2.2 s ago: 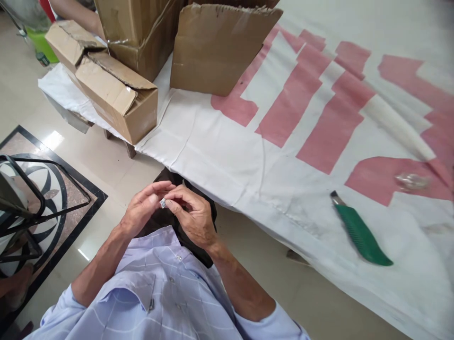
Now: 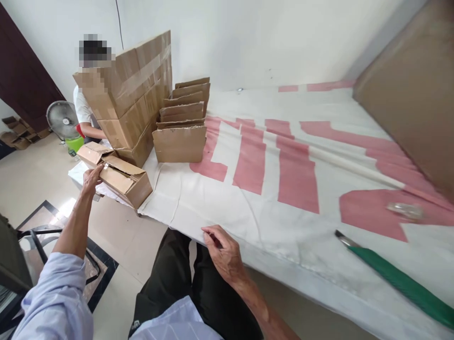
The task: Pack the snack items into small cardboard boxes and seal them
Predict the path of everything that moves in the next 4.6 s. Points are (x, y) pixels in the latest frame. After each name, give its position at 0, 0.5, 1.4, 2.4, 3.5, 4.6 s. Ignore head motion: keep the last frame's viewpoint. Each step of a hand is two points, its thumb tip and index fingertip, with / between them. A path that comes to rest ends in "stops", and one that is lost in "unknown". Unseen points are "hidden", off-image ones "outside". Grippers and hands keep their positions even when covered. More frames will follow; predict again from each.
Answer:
small cardboard box: (126, 181) (182, 207) (212, 223) (216, 229) (254, 228) (217, 245)
green utility knife: (397, 280) (397, 280) (387, 268) (306, 252) hidden hidden
left hand: (105, 163)/(101, 171) (149, 201)/(148, 186) (175, 238)/(177, 195) (182, 257)/(181, 208) (211, 267)/(207, 202) (189, 236)/(187, 222)
right hand: (206, 233)/(200, 233) (223, 226)/(217, 218) (384, 282)/(396, 278) (299, 220)/(296, 214) (328, 215)/(318, 212) (214, 227)/(207, 224)

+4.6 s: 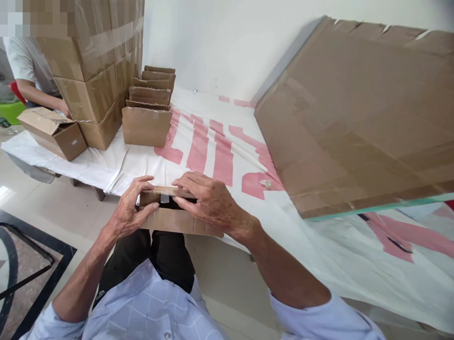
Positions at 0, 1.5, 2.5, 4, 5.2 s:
small cardboard box: (177, 210) (169, 212) (167, 211) (171, 172) (182, 170)
strip of clear tape: hidden hidden (237, 199) (223, 182) (206, 203)
left hand: (157, 204)/(156, 192) (144, 179)/(136, 178) (140, 182)/(136, 181) (148, 146)/(143, 138) (215, 205)/(203, 206)
right hand: (176, 196)/(171, 193) (210, 211)/(196, 189) (245, 195)/(233, 205) (228, 175)/(220, 184) (207, 197)/(203, 204)

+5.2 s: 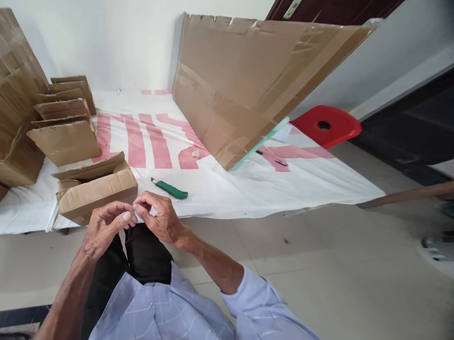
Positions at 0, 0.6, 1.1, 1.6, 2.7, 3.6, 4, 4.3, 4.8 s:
strip of clear tape: (134, 212) (135, 217) (133, 218) (137, 217) (138, 217) (137, 221) (123, 228) stops
left hand: (136, 213)/(136, 215) (143, 221)/(139, 226) (143, 221)/(139, 233) (142, 226)/(138, 232) (141, 222)/(139, 238) (131, 223)/(127, 235) (120, 226)/(121, 227) stops
right hand: (133, 206)/(134, 212) (135, 210)/(135, 218) (135, 208)/(134, 217) (137, 207)/(138, 213) (137, 208)/(134, 215) (146, 208)/(146, 215) (198, 147)/(195, 152) (190, 158)/(188, 162) (187, 170)/(186, 173)

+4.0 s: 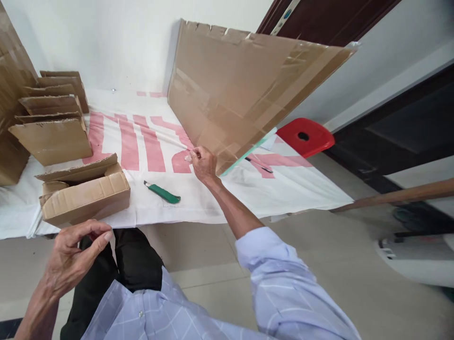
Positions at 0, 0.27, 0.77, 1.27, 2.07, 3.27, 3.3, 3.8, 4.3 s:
crumpled wad of clear tape: (188, 158) (188, 158) (188, 158) (188, 158) (188, 157) (139, 224) (139, 225) (176, 189) (197, 182)
strip of clear tape: (113, 236) (112, 236) (113, 234) (117, 234) (120, 245) hidden hidden hidden hidden
left hand: (110, 234)/(110, 235) (108, 234)/(110, 235) (110, 230)/(110, 232) (114, 229)/(112, 230) (121, 232)/(120, 233) (146, 224)/(135, 229) (146, 225)/(134, 228) (81, 214)/(78, 209) (66, 204)/(67, 187)
right hand: (192, 152)/(189, 156) (183, 162)/(181, 166) (179, 174)/(179, 177) (198, 147)/(194, 151) (184, 159)/(184, 160) (137, 229)/(130, 223) (137, 230)/(129, 224) (179, 192)/(175, 182) (200, 181)/(202, 179)

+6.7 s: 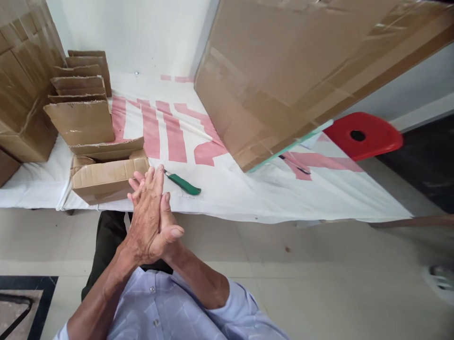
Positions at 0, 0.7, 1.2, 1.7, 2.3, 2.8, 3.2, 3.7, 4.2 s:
small cardboard box: (109, 172) (109, 172) (109, 172) (123, 181) (115, 186) (116, 188) (116, 191) (110, 193) (109, 194)
green utility knife: (183, 183) (183, 183) (183, 183) (183, 183) (183, 183) (177, 180) (160, 186) (151, 183) (147, 182)
left hand: (180, 235)/(166, 173) (155, 196)/(161, 169) (80, 175)/(74, 167) (102, 186)/(97, 171) (105, 216)/(90, 167) (105, 218)/(83, 166) (106, 220)/(87, 168) stops
right hand: (164, 190)/(138, 170) (148, 207)/(131, 212) (215, 174)/(216, 172) (148, 184)/(145, 169) (152, 209)/(147, 211) (183, 186)/(182, 184) (164, 183)/(163, 186) (149, 184)/(148, 187) (148, 182)/(144, 186)

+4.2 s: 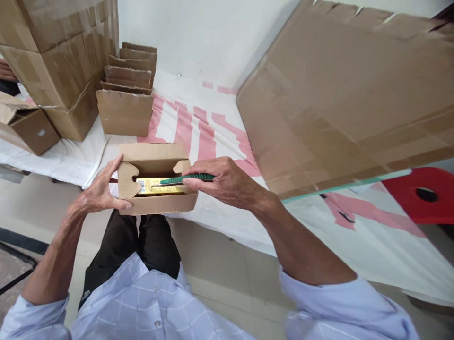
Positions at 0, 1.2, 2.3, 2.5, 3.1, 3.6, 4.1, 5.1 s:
small cardboard box: (157, 180) (157, 179) (163, 173) stops
left hand: (133, 206)/(125, 152) (133, 205)/(124, 152) (153, 197)/(149, 183) (155, 198)/(150, 183) (154, 199)/(151, 181) (154, 199)/(150, 183) (154, 198)/(147, 186) (154, 198)/(147, 186)
right hand: (186, 179)/(180, 182) (182, 173)/(175, 174) (185, 173)/(177, 174) (185, 175)/(177, 176) (189, 174)/(180, 173) stops

